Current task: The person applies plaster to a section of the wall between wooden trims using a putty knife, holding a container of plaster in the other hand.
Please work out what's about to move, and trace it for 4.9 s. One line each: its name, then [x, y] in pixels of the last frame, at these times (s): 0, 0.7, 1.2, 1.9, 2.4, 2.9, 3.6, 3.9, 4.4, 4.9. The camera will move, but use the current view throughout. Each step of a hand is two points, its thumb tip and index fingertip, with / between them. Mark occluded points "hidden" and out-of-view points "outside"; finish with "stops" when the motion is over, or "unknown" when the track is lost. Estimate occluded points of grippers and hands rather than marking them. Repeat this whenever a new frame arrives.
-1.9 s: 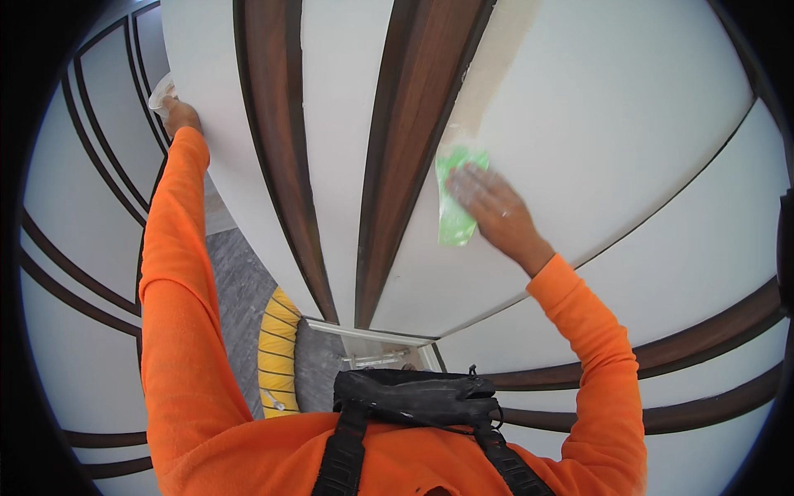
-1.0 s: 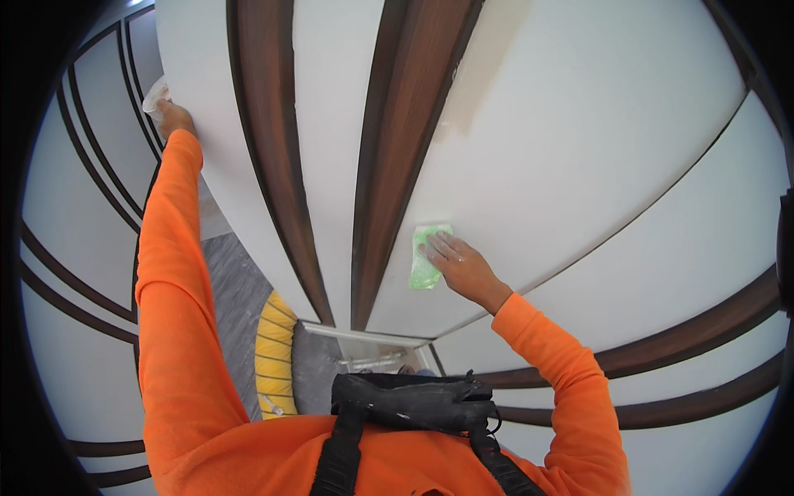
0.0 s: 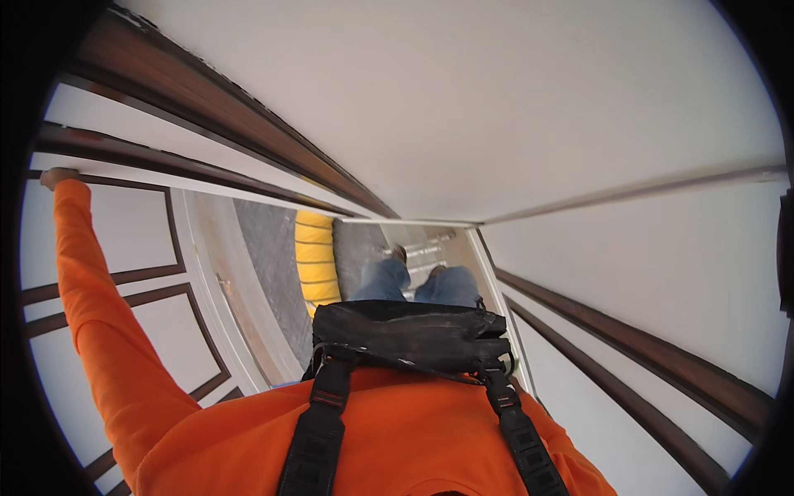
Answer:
green plastic putty knife: [523, 344] [515, 354] [522, 284] [348, 224] [348, 235] [372, 199] outside outside outside [415, 16]
round white plaster container: hidden hidden [162, 246] [324, 228] [332, 220] [302, 232] [155, 161] [169, 134] stops
right hand: [502, 373]/[502, 382] [499, 367]/[502, 375] [519, 295]/[524, 296] [352, 234]/[351, 227] [351, 243]/[356, 237] [381, 199]/[369, 188] [406, 20]/outside [342, 23]/[342, 12] outside [462, 10]/outside

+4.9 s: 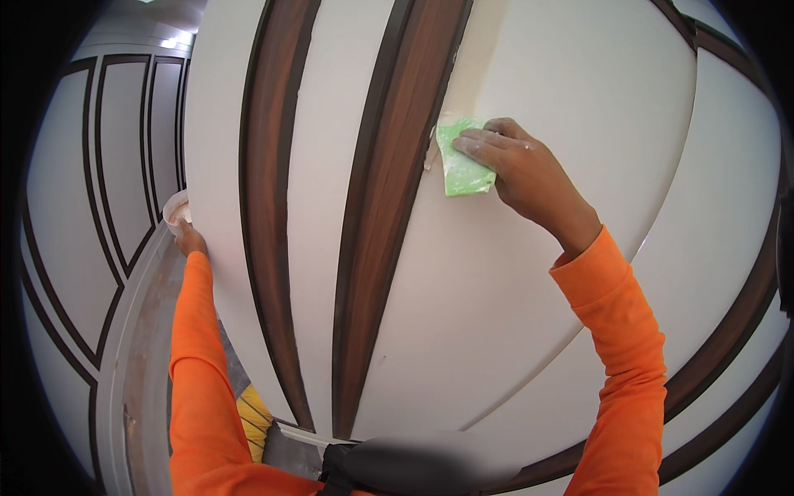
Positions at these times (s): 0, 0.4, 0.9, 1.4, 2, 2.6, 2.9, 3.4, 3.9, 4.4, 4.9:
green plastic putty knife: [464, 159] [430, 260] [426, 259] [468, 150] [468, 171] [454, 194] [461, 147] [464, 182] [446, 250] [437, 204] [463, 165]
right hand: [492, 158]/[462, 144] [461, 250]/[435, 234] [454, 249]/[430, 233] [492, 153]/[461, 134] [496, 172]/[461, 155] [481, 194]/[456, 175] [493, 152]/[462, 127] [488, 193]/[464, 166] [474, 239]/[447, 221] [461, 214]/[446, 182] [494, 169]/[462, 146]

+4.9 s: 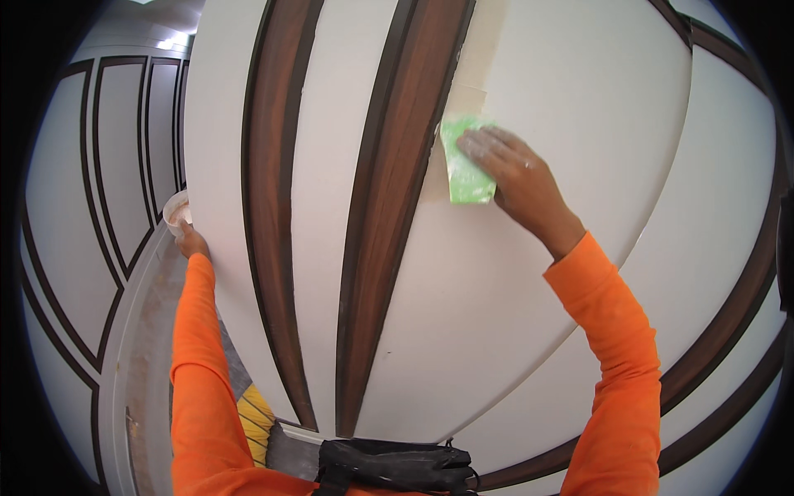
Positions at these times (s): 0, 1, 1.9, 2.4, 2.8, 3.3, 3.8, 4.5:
green plastic putty knife: [468, 161] [429, 283] [459, 198] [444, 238] [482, 116] [433, 277] [497, 110] [453, 242]
right hand: [498, 165]/[466, 143] [450, 276]/[428, 259] [481, 202]/[460, 177] [464, 235]/[441, 215] [510, 126]/[481, 98] [459, 261]/[431, 246] [523, 125]/[495, 99] [435, 253]/[450, 220]

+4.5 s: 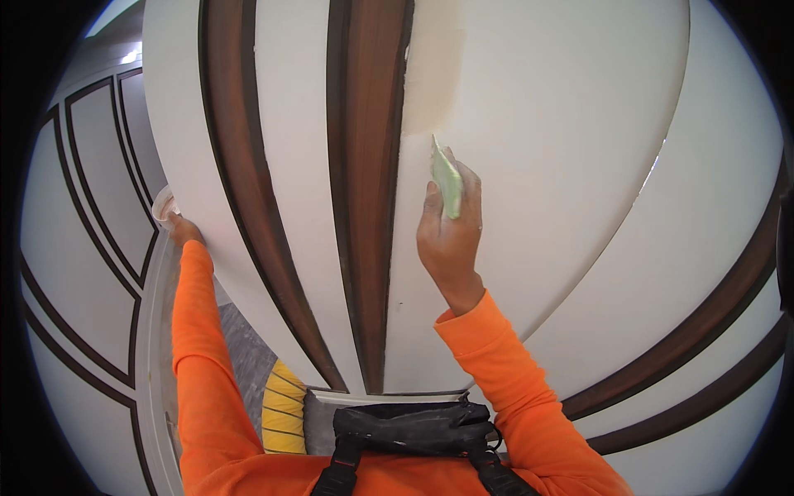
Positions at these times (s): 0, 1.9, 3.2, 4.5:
green plastic putty knife: [447, 179] [426, 212] [441, 154] [448, 148]
right hand: [429, 193]/[440, 155] [445, 204]/[418, 187] [456, 154]/[425, 132] [462, 152]/[431, 123]

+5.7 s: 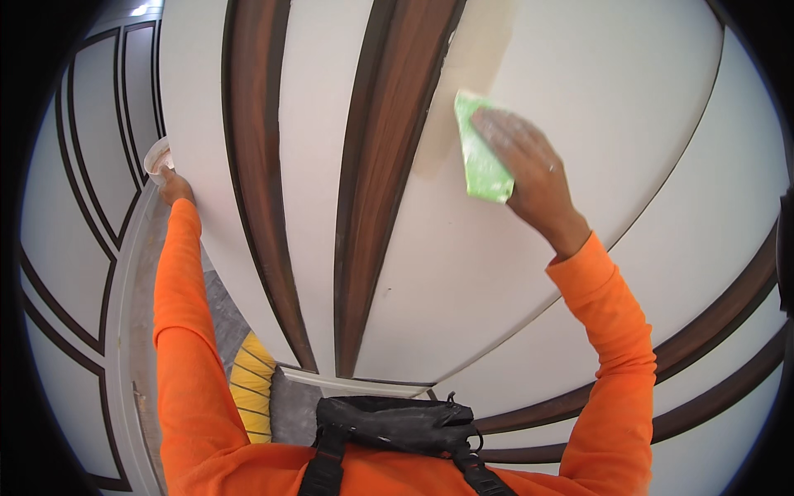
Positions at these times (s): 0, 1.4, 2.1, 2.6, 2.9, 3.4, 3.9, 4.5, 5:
green plastic putty knife: [481, 148] [391, 218] [435, 206] [413, 274] [427, 216] [447, 183] [396, 310] [428, 283] [463, 419]
left hand: [165, 163]/[172, 182] [161, 161]/[172, 179] [164, 160]/[175, 177] [162, 160]/[173, 179] [164, 160]/[175, 179] [164, 160]/[175, 179] [165, 159]/[174, 177] [165, 159]/[175, 176] [161, 146]/[171, 149]
right hand: [494, 162]/[475, 126] [387, 235]/[412, 200] [454, 212]/[440, 179] [431, 273]/[413, 250] [448, 223]/[431, 195] [465, 196]/[446, 163] [410, 309]/[397, 289] [416, 289]/[417, 277] [454, 429]/[458, 428]

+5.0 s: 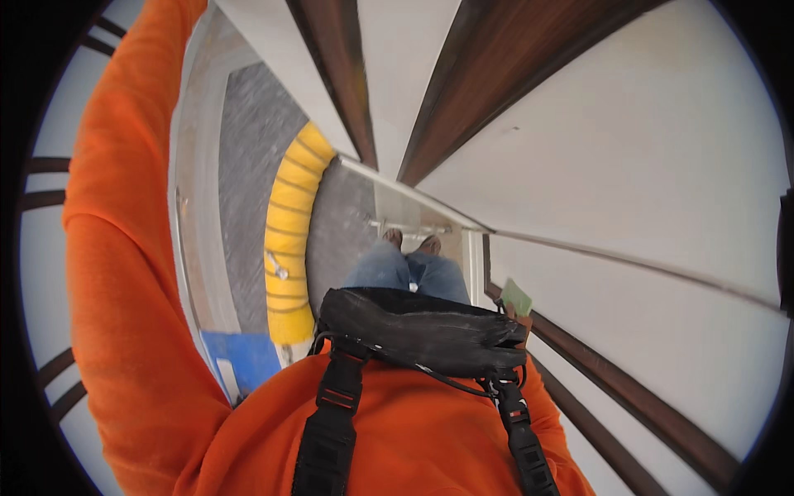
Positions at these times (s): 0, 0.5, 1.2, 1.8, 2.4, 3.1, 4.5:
green plastic putty knife: [516, 298] hidden hidden hidden hidden [375, 154] [305, 136]
round white plaster container: hidden hidden hidden [167, 25] outside [198, 17] [303, 127]
right hand: [503, 306]/[506, 304] [508, 358]/[508, 356] [463, 221]/[466, 214] [447, 204]/[448, 194] [448, 215]/[448, 204] [366, 162]/[372, 156] [301, 140]/[304, 133]

